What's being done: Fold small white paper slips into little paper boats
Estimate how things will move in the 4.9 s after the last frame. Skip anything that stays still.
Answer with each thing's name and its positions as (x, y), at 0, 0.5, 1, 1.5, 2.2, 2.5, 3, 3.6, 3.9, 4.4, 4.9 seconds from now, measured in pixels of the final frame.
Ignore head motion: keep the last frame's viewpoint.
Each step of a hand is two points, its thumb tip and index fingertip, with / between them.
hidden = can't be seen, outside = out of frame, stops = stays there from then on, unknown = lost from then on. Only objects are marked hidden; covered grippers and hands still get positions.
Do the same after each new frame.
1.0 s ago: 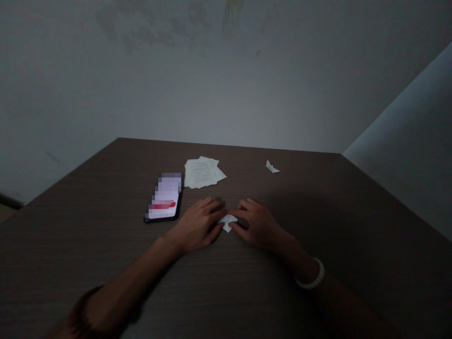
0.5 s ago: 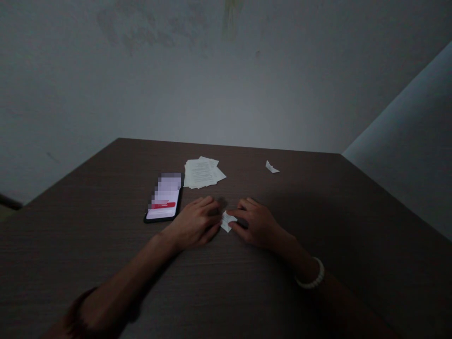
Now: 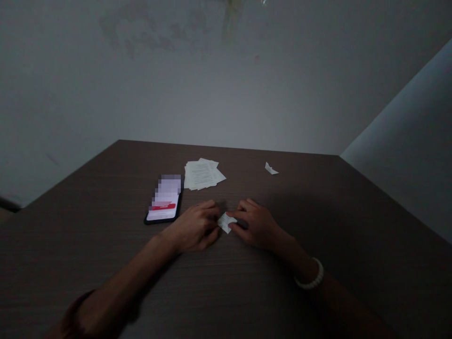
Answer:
left hand: (219, 230)/(215, 236) (221, 226)/(225, 227) (221, 225)/(228, 216) (221, 224)/(225, 217) (223, 230)/(225, 221) (220, 228)/(223, 223) (220, 226)/(225, 219) (219, 226)/(226, 217) (219, 226)/(226, 216) (220, 227)/(227, 217) (218, 227)/(214, 231)
right hand: (231, 225)/(226, 215) (230, 225)/(227, 219) (230, 225)/(229, 220) (232, 223)/(233, 225) (235, 225)/(232, 223) (233, 225)/(231, 224) (232, 226)/(231, 222) (234, 225)/(233, 224) (235, 225)/(236, 228) (232, 221)/(231, 223) (232, 222)/(232, 223)

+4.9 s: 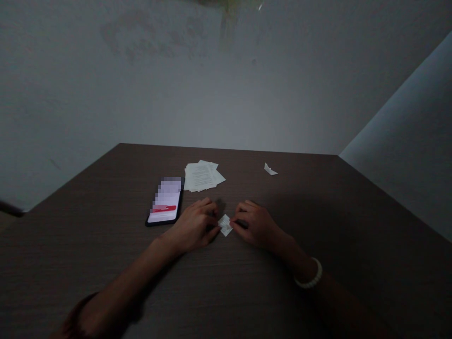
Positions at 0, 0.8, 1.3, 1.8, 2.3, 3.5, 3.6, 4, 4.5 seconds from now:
left hand: (219, 228)/(215, 233) (218, 228)/(213, 232) (220, 226)/(215, 230) (223, 230)/(227, 226) (226, 229)/(226, 230) (226, 226)/(228, 232) (226, 228)/(227, 231) (221, 229)/(217, 231) (220, 227)/(218, 228)

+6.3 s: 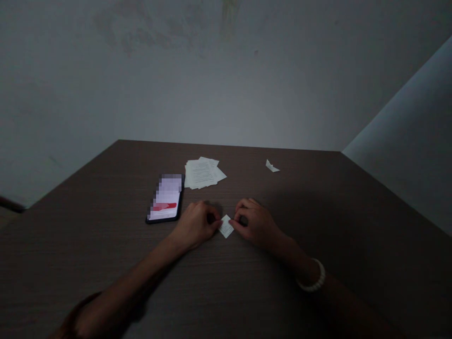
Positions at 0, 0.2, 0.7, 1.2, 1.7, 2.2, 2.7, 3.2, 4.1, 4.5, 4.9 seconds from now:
left hand: (219, 222)/(219, 225) (218, 222)/(219, 224) (219, 228)/(220, 226) (222, 229)/(220, 217) (218, 226)/(217, 226) (219, 226)/(216, 228) (217, 231)/(216, 230) (217, 230)/(214, 230) (221, 230)/(217, 226) (216, 222)/(217, 224) (215, 224)/(217, 228)

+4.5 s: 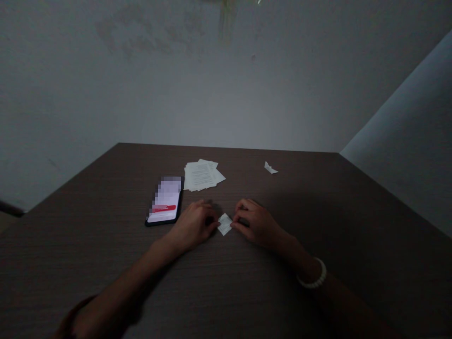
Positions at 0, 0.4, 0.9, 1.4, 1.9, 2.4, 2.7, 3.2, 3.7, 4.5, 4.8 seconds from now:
left hand: (217, 223)/(217, 225) (216, 226)/(218, 230) (217, 225)/(217, 229) (221, 223)/(218, 227) (224, 220)/(219, 227) (224, 221)/(216, 228) (225, 221)/(215, 228) (220, 223)/(214, 224) (214, 220)/(218, 223) (224, 224)/(225, 219) (224, 224)/(228, 221)

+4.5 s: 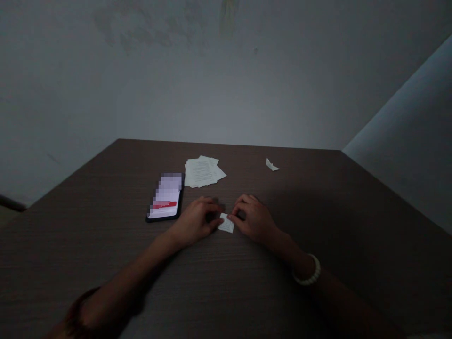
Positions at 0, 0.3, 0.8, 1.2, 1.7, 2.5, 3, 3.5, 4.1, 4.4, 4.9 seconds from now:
right hand: (229, 217)/(234, 216) (229, 216)/(233, 214) (230, 216)/(234, 215) (229, 217)/(232, 218) (234, 212)/(236, 214) (233, 212)/(233, 213) (229, 216)/(232, 217) (227, 222)/(233, 218) (225, 226)/(232, 219) (231, 215)/(232, 216) (230, 216)/(232, 218)

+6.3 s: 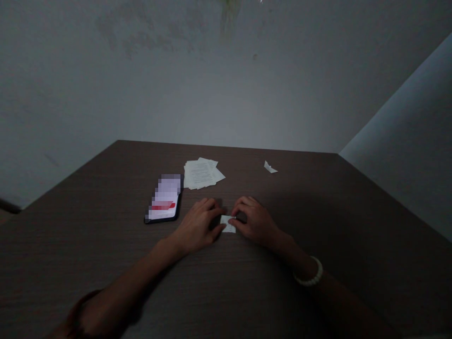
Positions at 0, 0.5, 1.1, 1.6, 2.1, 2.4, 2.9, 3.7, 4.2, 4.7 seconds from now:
left hand: (224, 225)/(226, 217) (223, 217)/(221, 220) (221, 220)/(221, 222) (225, 223)/(220, 223) (222, 222)/(223, 217) (218, 220)/(221, 221) (217, 221)/(222, 225) (218, 227)/(221, 229) (229, 236)/(225, 232) (224, 228)/(228, 226)
right hand: (230, 221)/(233, 217) (232, 214)/(231, 206) (234, 217)/(234, 219) (230, 223)/(233, 217) (231, 222)/(233, 216) (233, 220)/(234, 219) (234, 220)/(233, 221) (239, 221)/(233, 225) stops

